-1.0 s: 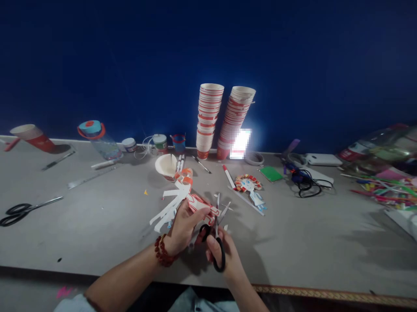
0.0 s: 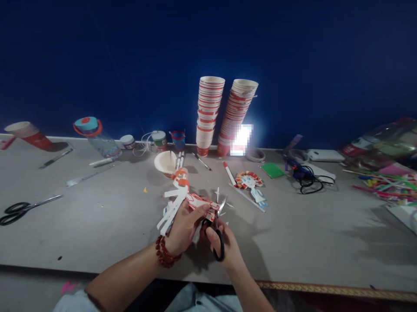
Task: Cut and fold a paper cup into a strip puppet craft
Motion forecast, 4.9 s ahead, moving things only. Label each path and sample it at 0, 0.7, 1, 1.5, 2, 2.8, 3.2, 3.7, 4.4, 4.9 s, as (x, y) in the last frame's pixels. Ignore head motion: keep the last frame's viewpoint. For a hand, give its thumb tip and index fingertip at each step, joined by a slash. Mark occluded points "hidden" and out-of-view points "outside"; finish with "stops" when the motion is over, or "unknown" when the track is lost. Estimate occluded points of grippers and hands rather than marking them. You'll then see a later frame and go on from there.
black-handled scissors: (216, 223) (217, 222) (216, 222) (216, 225) (221, 226) (222, 229) stops
left hand: (208, 203)/(207, 200) (210, 204)/(212, 206) (210, 203)/(213, 206) (210, 203)/(209, 204) (210, 204)/(210, 204) (212, 206)/(211, 207) (212, 206)/(212, 209) (213, 206)/(214, 211) stops
right hand: (206, 227)/(201, 220) (212, 226)/(205, 230) (211, 225)/(204, 232) (209, 228)/(205, 234) (211, 232)/(215, 237) (212, 239)/(220, 244) (218, 240)/(219, 246) (219, 239)/(221, 247) stops

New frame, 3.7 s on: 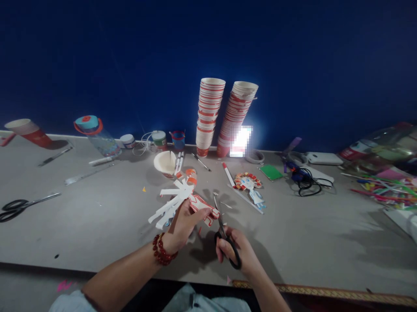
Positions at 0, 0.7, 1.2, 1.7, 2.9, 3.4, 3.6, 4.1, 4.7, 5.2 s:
paper cup puppet with loose strips and red-outlined body: (190, 195) (189, 195) (189, 195) (190, 195) (201, 188) (208, 191) (214, 194) (219, 199) (221, 201) (218, 198)
black-handled scissors: (222, 231) (222, 231) (223, 231) (224, 233) (226, 238) (229, 245) (229, 248) (229, 252) stops
left hand: (212, 207)/(212, 211) (212, 206)/(212, 211) (212, 207)/(213, 213) (211, 208)/(213, 213) (211, 206)/(210, 209) (213, 209)/(211, 207) (216, 213)/(211, 211) (219, 217)/(212, 215) stops
right hand: (217, 240)/(219, 248) (216, 242)/(219, 249) (219, 242)/(221, 251) (219, 243)/(221, 252) (216, 250)/(230, 251) (221, 262)/(237, 258) (221, 268)/(241, 261) (223, 268)/(244, 262) stops

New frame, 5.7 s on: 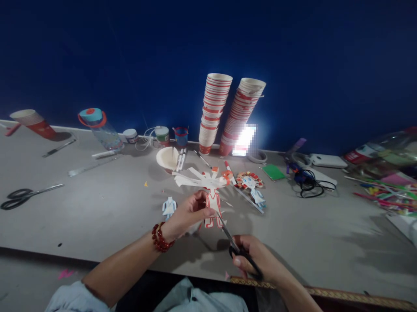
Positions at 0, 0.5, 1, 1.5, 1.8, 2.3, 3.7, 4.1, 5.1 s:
paper cup puppet with loose strips and red-outlined body: (210, 188) (209, 188) (210, 189) (209, 187) (207, 186) (206, 186) (203, 183) (212, 188) (215, 190)
black-handled scissors: (233, 243) (232, 241) (230, 238) (229, 236) (228, 234) (228, 233) (240, 247) (241, 242) (234, 237)
left hand: (217, 211)/(211, 204) (222, 218)/(218, 201) (222, 219)/(217, 203) (220, 216)/(216, 203) (220, 214)/(214, 204) (219, 213)/(215, 203) (211, 206)/(211, 196) (217, 211)/(218, 203) (219, 220)/(223, 201)
right hand: (235, 260)/(239, 259) (235, 255)/(230, 254) (232, 252)/(231, 259) (228, 248)/(232, 250) (226, 244)/(232, 247) (224, 244)/(232, 246) (238, 267)/(249, 263) (238, 260)/(250, 256) (225, 254)/(240, 250)

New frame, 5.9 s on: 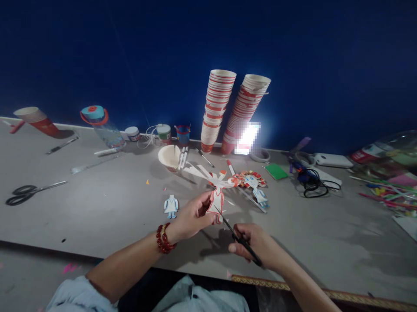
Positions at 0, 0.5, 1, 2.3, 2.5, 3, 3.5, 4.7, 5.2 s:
black-handled scissors: (235, 234) (234, 234) (234, 234) (232, 231) (232, 231) (232, 231) (232, 230) (237, 212) (233, 212)
left hand: (219, 217)/(224, 196) (220, 217)/(224, 196) (221, 217)/(225, 196) (219, 216)/(221, 195) (219, 216)/(221, 195) (219, 217)/(222, 197) (222, 217)/(223, 200) (221, 211)/(216, 203) (218, 205)/(217, 203)
right hand: (225, 249)/(243, 246) (225, 249)/(245, 244) (225, 250)/(245, 243) (223, 244)/(239, 243) (224, 241)/(240, 242) (223, 242)/(240, 242) (223, 243)/(240, 242) (218, 214)/(227, 209) (217, 217)/(226, 212)

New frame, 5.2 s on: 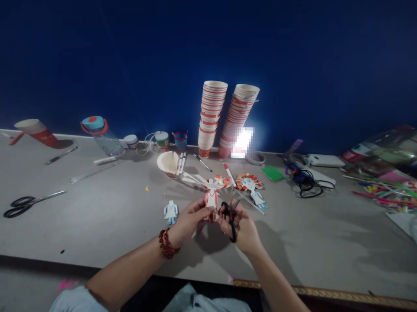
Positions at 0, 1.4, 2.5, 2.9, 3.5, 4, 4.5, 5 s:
paper cup puppet with loose strips and red-outlined body: (212, 189) (209, 190) (198, 194) (196, 194) (195, 197) (195, 200) (193, 198) (199, 197)
black-handled scissors: (231, 215) (237, 214) (218, 229) (217, 228) (217, 228) (218, 227) (227, 228) (242, 225)
right hand: (216, 220)/(224, 215) (225, 219)/(230, 214) (206, 236)/(210, 236) (205, 235)/(208, 235) (204, 232)/(203, 227) (203, 231)/(203, 227) (212, 228)/(215, 229) (226, 226)/(228, 224)

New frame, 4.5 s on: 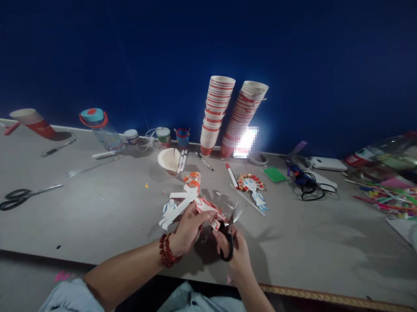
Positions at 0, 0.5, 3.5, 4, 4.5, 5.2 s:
paper cup puppet with loose strips and red-outlined body: (195, 198) (201, 196) (181, 196) (181, 197) (182, 196) (188, 194)
black-handled scissors: (229, 229) (244, 227) (214, 224) (214, 224) (215, 224) (221, 229)
right hand: (213, 228)/(215, 230) (228, 227)/(229, 225) (208, 230)/(206, 239) (207, 229)/(206, 240) (207, 231)/(207, 241) (218, 236)/(216, 244)

